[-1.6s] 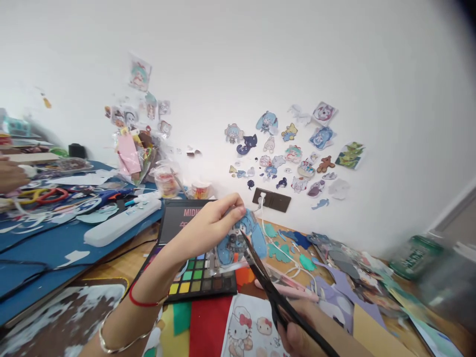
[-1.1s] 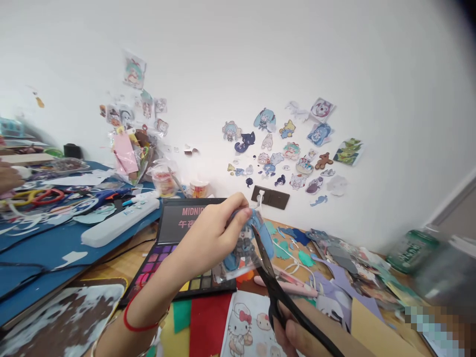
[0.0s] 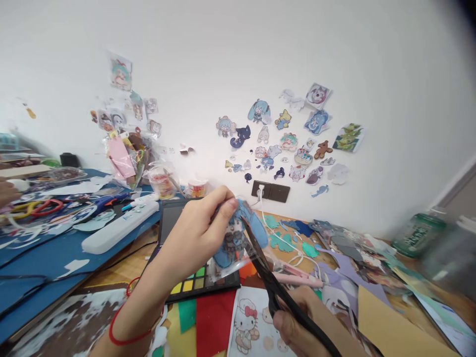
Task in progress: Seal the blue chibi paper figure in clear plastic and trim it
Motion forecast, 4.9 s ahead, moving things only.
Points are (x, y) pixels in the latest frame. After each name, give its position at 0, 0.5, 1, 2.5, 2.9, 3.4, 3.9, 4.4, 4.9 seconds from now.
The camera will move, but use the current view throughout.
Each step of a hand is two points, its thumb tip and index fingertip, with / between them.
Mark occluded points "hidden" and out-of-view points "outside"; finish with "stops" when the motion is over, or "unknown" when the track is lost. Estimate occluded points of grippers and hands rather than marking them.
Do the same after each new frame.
blue chibi paper figure in clear plastic: (235, 239) (241, 233) (243, 214) (319, 272) (318, 274) (322, 284) (322, 286) (314, 275) (300, 260)
black-handled scissors: (269, 279) (270, 275) (329, 253) (439, 257) (409, 253) (423, 239) (392, 238) (408, 232) (343, 230)
left hand: (235, 201)/(230, 217) (236, 199)/(231, 215) (225, 192)/(226, 206) (296, 254)/(292, 274) (308, 254)/(305, 285) (313, 258)/(312, 285) (322, 270)/(308, 288) (318, 261)/(312, 283) (303, 240)/(294, 258)
right hand: (274, 311)/(289, 337) (267, 311)/(283, 329) (284, 281)/(290, 285) (336, 254)/(357, 266) (339, 256)/(346, 271) (358, 264)/(375, 278) (354, 268)/(358, 276) (344, 254)/(360, 263) (322, 244)/(334, 263)

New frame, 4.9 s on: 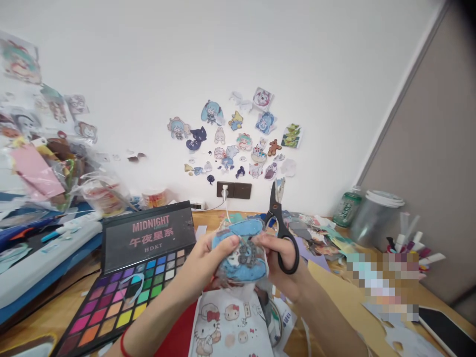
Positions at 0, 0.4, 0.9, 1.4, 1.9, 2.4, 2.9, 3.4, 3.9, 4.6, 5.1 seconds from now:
blue chibi paper figure in clear plastic: (241, 254) (254, 279) (259, 282) (251, 253) (231, 238) (251, 262) (255, 276) (254, 272) (244, 244) (244, 261) (242, 272)
black-handled scissors: (276, 218) (280, 214) (285, 208) (313, 200) (286, 226) (302, 211) (295, 212) (309, 215) (309, 246) (282, 218) (287, 224)
left hand: (241, 235)/(237, 253) (254, 264)/(255, 284) (257, 295)/(269, 290) (248, 248)/(248, 264) (226, 235)/(232, 246) (252, 244)/(258, 258) (258, 254)/(270, 273) (253, 248)/(271, 253) (239, 241)/(252, 242) (244, 242)/(251, 263) (241, 251)/(248, 276)
right hand: (259, 235)/(271, 249) (266, 245)/(277, 249) (267, 240)/(277, 240) (285, 229)/(295, 233) (252, 248)/(261, 255) (275, 242)/(277, 235) (273, 259)/(273, 251) (272, 258)/(282, 245) (260, 238)/(273, 243) (264, 250)/(250, 241) (273, 270)/(276, 261)

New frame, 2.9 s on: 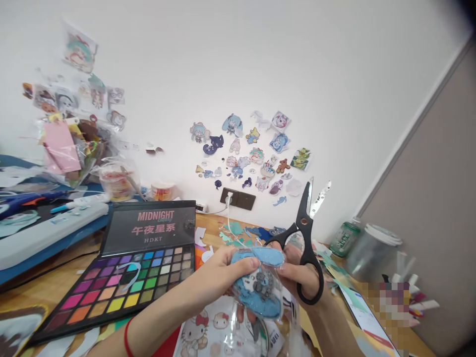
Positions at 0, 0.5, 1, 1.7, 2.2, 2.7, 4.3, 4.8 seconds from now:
blue chibi paper figure in clear plastic: (258, 281) (257, 277) (248, 250) (249, 265) (247, 275) (252, 254) (248, 283) (247, 305)
black-handled scissors: (303, 228) (315, 233) (310, 263) (290, 231) (294, 238) (294, 257) (279, 236) (266, 250)
left hand: (264, 260)/(273, 281) (259, 255)/(275, 263) (243, 247)/(256, 249) (251, 247)/(254, 269) (249, 255)/(252, 279) (245, 249)/(251, 260) (252, 274)/(254, 272) (251, 295)/(250, 309)
right hand: (278, 267)/(277, 261) (277, 267)/(285, 257) (263, 248)/(276, 255) (271, 257)/(257, 247) (277, 278)/(277, 272) (273, 252)/(281, 254) (267, 278)/(276, 269) (265, 313)/(271, 296)

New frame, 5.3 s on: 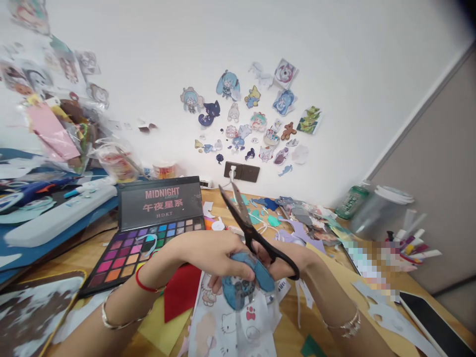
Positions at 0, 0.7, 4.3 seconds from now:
blue chibi paper figure in clear plastic: (245, 281) (255, 221) (232, 213)
black-handled scissors: (251, 233) (289, 205) (266, 227)
left hand: (253, 274)/(263, 287) (256, 209)/(257, 216) (232, 202)/(231, 217)
right hand: (259, 271)/(265, 258) (268, 214)/(278, 213) (282, 249)/(259, 245)

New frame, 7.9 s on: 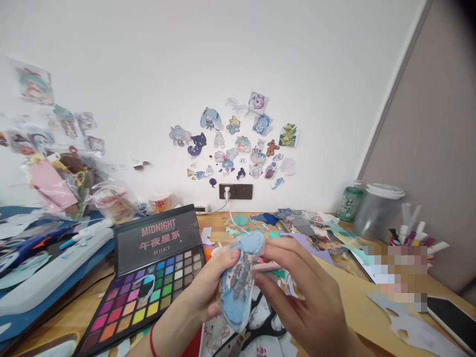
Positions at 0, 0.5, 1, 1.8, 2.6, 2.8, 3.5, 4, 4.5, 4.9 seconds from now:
blue chibi paper figure in clear plastic: (240, 279) (241, 292) (251, 307) (256, 287) (254, 281) (256, 281) (249, 268) (251, 273) (250, 269) (249, 273)
left hand: (239, 249)/(236, 276) (240, 272)/(235, 288) (242, 277)/(257, 284) (250, 255)/(264, 276) (251, 254)/(258, 279) (252, 255)/(256, 280) (244, 242)/(258, 262) (248, 247)/(265, 260) (248, 247)/(246, 284) (247, 249)/(258, 275)
right hand: (259, 277)/(257, 260) (260, 297)/(251, 296) (283, 323)/(259, 307) (284, 267)/(275, 270) (274, 273)/(260, 281) (273, 270)/(265, 265) (269, 246)/(261, 263) (265, 258)/(267, 262) (273, 270)/(263, 267) (267, 258)/(265, 272)

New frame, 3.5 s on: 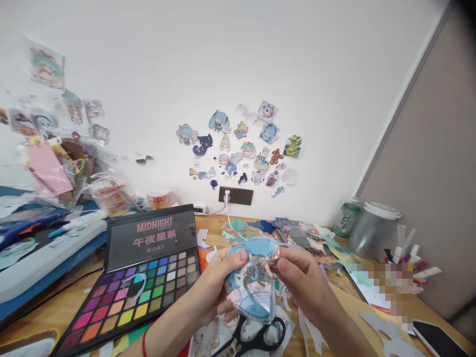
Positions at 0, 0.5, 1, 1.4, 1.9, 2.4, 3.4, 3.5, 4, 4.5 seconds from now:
blue chibi paper figure in clear plastic: (251, 278) (253, 284) (252, 279) (251, 283) (252, 281) (250, 280) (253, 286) (253, 280) (239, 258) (249, 271)
left hand: (249, 250)/(260, 272) (252, 256)/(266, 270) (249, 255)/(245, 294) (250, 257)/(259, 286) (250, 256)/(251, 293) (248, 252)/(259, 285) (252, 256)/(259, 288) (254, 254)/(259, 282) (236, 236)/(232, 266) (254, 252)/(245, 273)
right hand: (274, 257)/(264, 274) (270, 269)/(270, 274) (275, 281)/(268, 278) (271, 269)/(268, 283) (273, 272)/(271, 271) (271, 259)/(264, 284) (271, 272)/(272, 293) (273, 265)/(281, 289) (272, 281)/(284, 304) (276, 322)/(294, 333)

